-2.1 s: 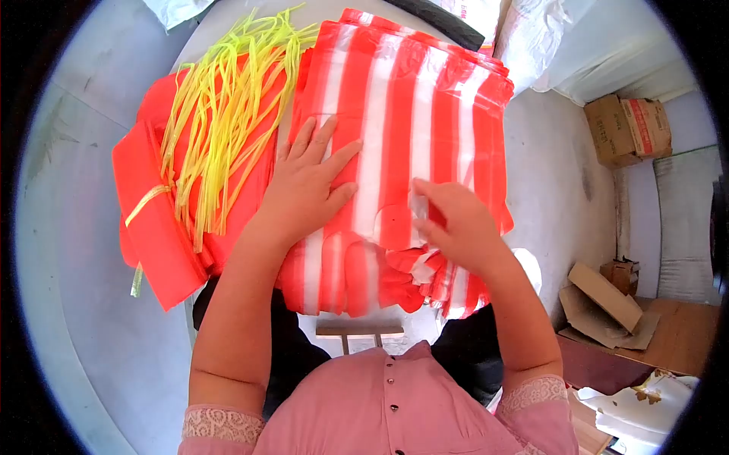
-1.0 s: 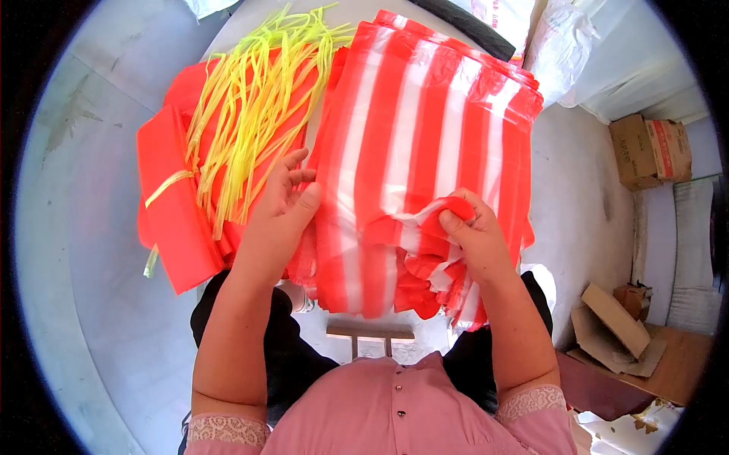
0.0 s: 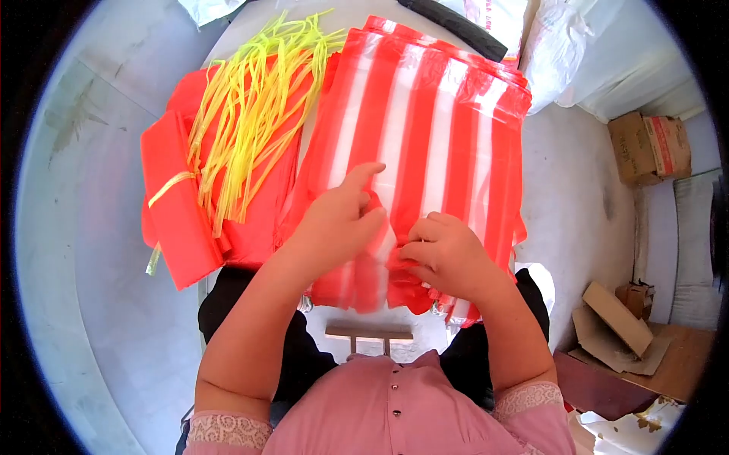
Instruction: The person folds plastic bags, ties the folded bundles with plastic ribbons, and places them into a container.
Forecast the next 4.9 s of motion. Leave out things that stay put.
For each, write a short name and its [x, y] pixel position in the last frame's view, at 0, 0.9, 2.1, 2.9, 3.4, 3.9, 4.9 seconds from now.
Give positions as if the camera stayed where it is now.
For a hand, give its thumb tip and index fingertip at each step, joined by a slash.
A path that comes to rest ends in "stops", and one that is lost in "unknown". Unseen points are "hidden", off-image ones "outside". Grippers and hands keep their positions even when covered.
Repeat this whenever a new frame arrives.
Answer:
red and white striped plastic bag bundle: [412, 159] [423, 148] [450, 159] [449, 155] [435, 146] [427, 144] [425, 141]
left hand: [376, 210]/[379, 172] [388, 223]/[403, 210] [394, 197]/[394, 202] [397, 217]/[395, 213] [399, 256]/[400, 245] [399, 257]/[402, 247] [391, 257]/[394, 246]
right hand: [417, 260]/[408, 254] [420, 230]/[423, 218] [529, 223]/[514, 194] [543, 274]/[483, 254] [479, 195]/[444, 191] [462, 174]/[426, 175] [427, 216]/[425, 192]

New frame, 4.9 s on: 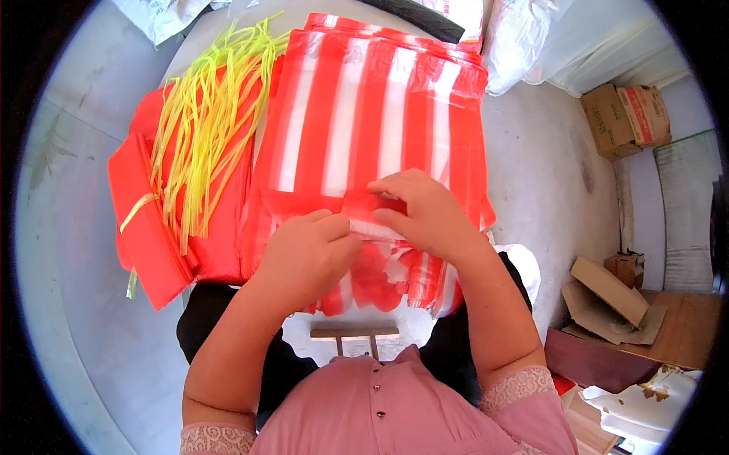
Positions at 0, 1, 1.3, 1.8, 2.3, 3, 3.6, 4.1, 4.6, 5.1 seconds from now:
red and white striped plastic bag bundle: [370, 134] [376, 138] [376, 138] [376, 132] [374, 130] [370, 158] stops
left hand: [348, 258]/[348, 247] [356, 215]/[351, 203] [350, 236]/[359, 208] [339, 233]/[355, 204] [328, 227]/[347, 198] [294, 245]/[294, 223] [290, 198]/[283, 188] [265, 199]/[262, 194] [282, 232]/[286, 188] [275, 239]/[283, 188]
right hand: [380, 212]/[377, 188] [379, 249]/[374, 229] [382, 244]/[370, 222] [384, 236]/[374, 211] [387, 234]/[375, 205] [404, 235]/[396, 225] [441, 212]/[437, 182] [449, 205]/[446, 194] [458, 227]/[441, 190] [459, 218]/[447, 193]

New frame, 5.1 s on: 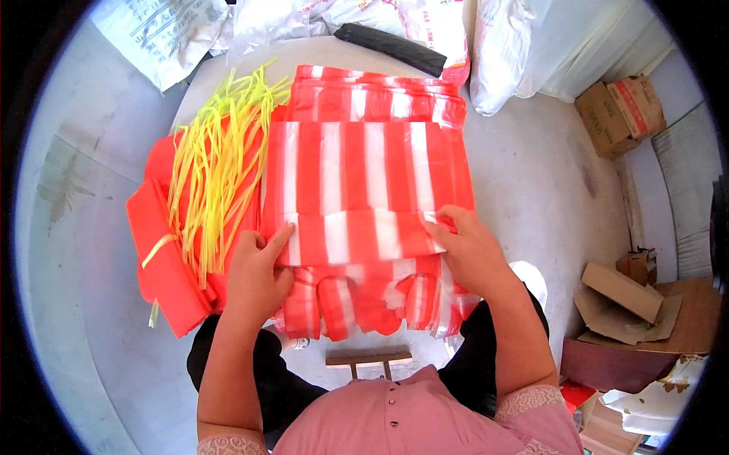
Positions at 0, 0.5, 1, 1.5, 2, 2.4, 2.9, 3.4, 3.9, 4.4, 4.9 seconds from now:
red and white striped plastic bag bundle: [360, 197] [368, 208] [372, 222] [375, 225] [375, 227] [374, 229] [375, 230] [369, 228] [367, 226] [368, 224] [371, 219]
left hand: [282, 273]/[286, 229] [275, 261]/[278, 251] [284, 229]/[275, 195] [288, 224]/[287, 209] [293, 235]/[294, 215] [291, 232]/[292, 215] [319, 247]/[311, 208] [312, 269]/[328, 219] [295, 264]/[316, 227] [287, 219]/[281, 207] [348, 249]/[357, 204]
right hand: [446, 244]/[432, 222] [460, 245]/[447, 236] [453, 214]/[448, 216] [455, 236]/[447, 224] [456, 237]/[445, 222] [454, 237]/[449, 217] [393, 279]/[379, 228] [419, 262]/[401, 221] [439, 259]/[418, 216] [449, 205]/[454, 178] [390, 238]/[369, 207]

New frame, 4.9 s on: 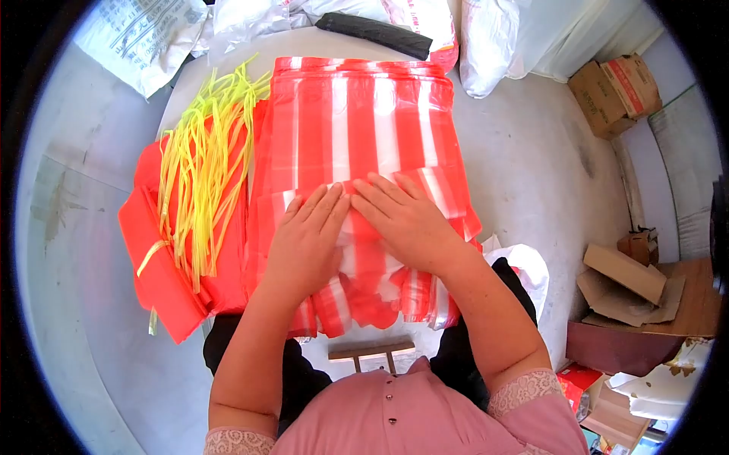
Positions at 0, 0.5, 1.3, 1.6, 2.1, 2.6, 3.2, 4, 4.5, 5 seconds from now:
red and white striped plastic bag bundle: [359, 210] [355, 204] [371, 214] [378, 217] [379, 221] [387, 211] [381, 215] [387, 223] [406, 227] [409, 223]
yellow plastic ribbon: hidden hidden hidden hidden hidden hidden hidden [341, 185] [357, 212] [363, 208]
left hand: [338, 243]/[343, 196] [299, 223]/[305, 200] [349, 274]/[336, 213] [353, 289]/[351, 225] [355, 292]/[361, 240] [376, 307]/[388, 262] [231, 234]/[229, 228] [356, 231]/[388, 244] [390, 242]/[382, 202] [389, 243]/[385, 203]
right hand: [381, 229]/[356, 198] [418, 203]/[402, 183] [392, 206]/[406, 166] [392, 199]/[399, 170] [418, 151]/[432, 125] [380, 218]/[416, 154] [374, 222]/[403, 152] [384, 209]/[418, 160] [418, 219]/[444, 163] [456, 225]/[446, 200]

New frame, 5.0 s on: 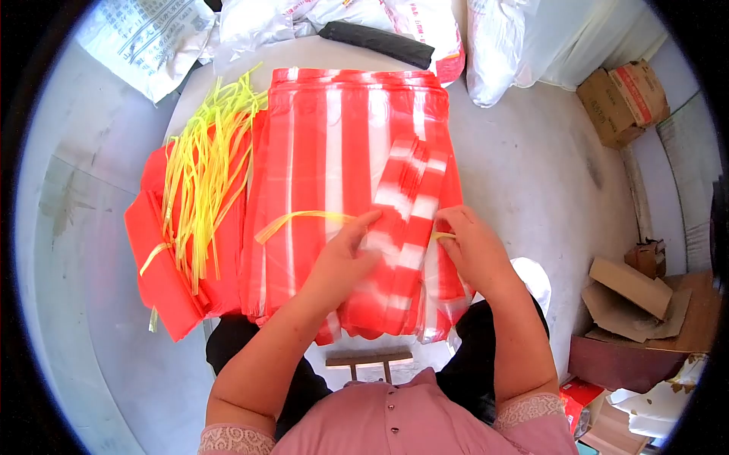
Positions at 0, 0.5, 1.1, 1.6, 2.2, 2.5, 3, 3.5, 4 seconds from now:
yellow plastic ribbon: [353, 220] [439, 240] [380, 207] [374, 209] [374, 207] [365, 217] [363, 221] [361, 238] [370, 231]
left hand: [378, 255]/[376, 215] [380, 257]/[377, 216] [377, 247]/[374, 214] [372, 236]/[359, 208] [375, 240]/[372, 212] [346, 236]/[348, 220] [353, 238]/[355, 228] [365, 238]/[363, 226] [370, 238]/[371, 233]
right hand: [447, 238]/[437, 212] [464, 237]/[457, 247] [400, 228]/[386, 215] [398, 228]/[386, 217] [396, 217]/[382, 208] [383, 228]/[372, 215] [376, 235]/[368, 219] [377, 239]/[370, 225] [384, 232]/[383, 222]

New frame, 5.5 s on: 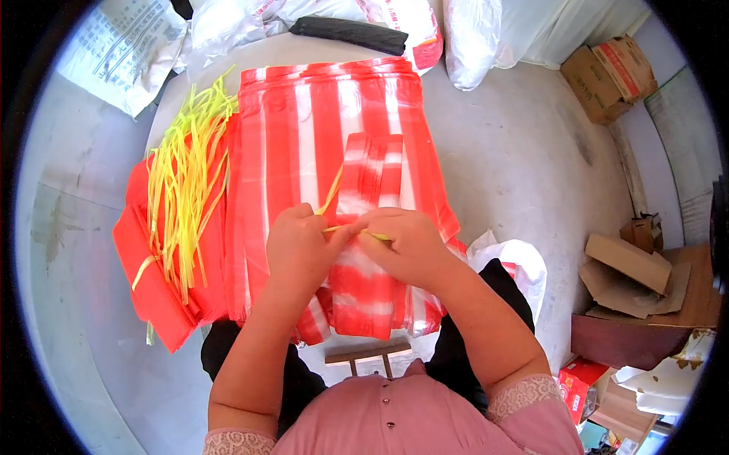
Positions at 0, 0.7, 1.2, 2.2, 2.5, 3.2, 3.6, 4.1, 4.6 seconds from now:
red and white striped plastic bag bundle: [367, 233] [366, 233] [367, 234] [360, 235] [361, 235] [361, 237] [358, 235] [316, 236] [337, 236]
yellow plastic ribbon: [347, 229] [351, 235] [356, 212] [349, 231] [349, 235] [351, 233] [348, 234] [311, 228] [332, 230]
left hand: [346, 230]/[322, 235] [341, 250]/[345, 232] [349, 227]/[348, 228] [339, 223]/[342, 232] [339, 219]/[344, 232] [326, 209]/[319, 207] [332, 253]/[330, 239] [305, 238]/[322, 229] [329, 246]/[333, 230]
right hand: [362, 241]/[367, 238] [348, 238]/[360, 233] [355, 235]/[358, 228] [359, 239]/[350, 223] [361, 241]/[353, 230] [381, 248]/[378, 229] [384, 246]/[388, 204] [340, 247]/[328, 206] [355, 228]/[371, 181]

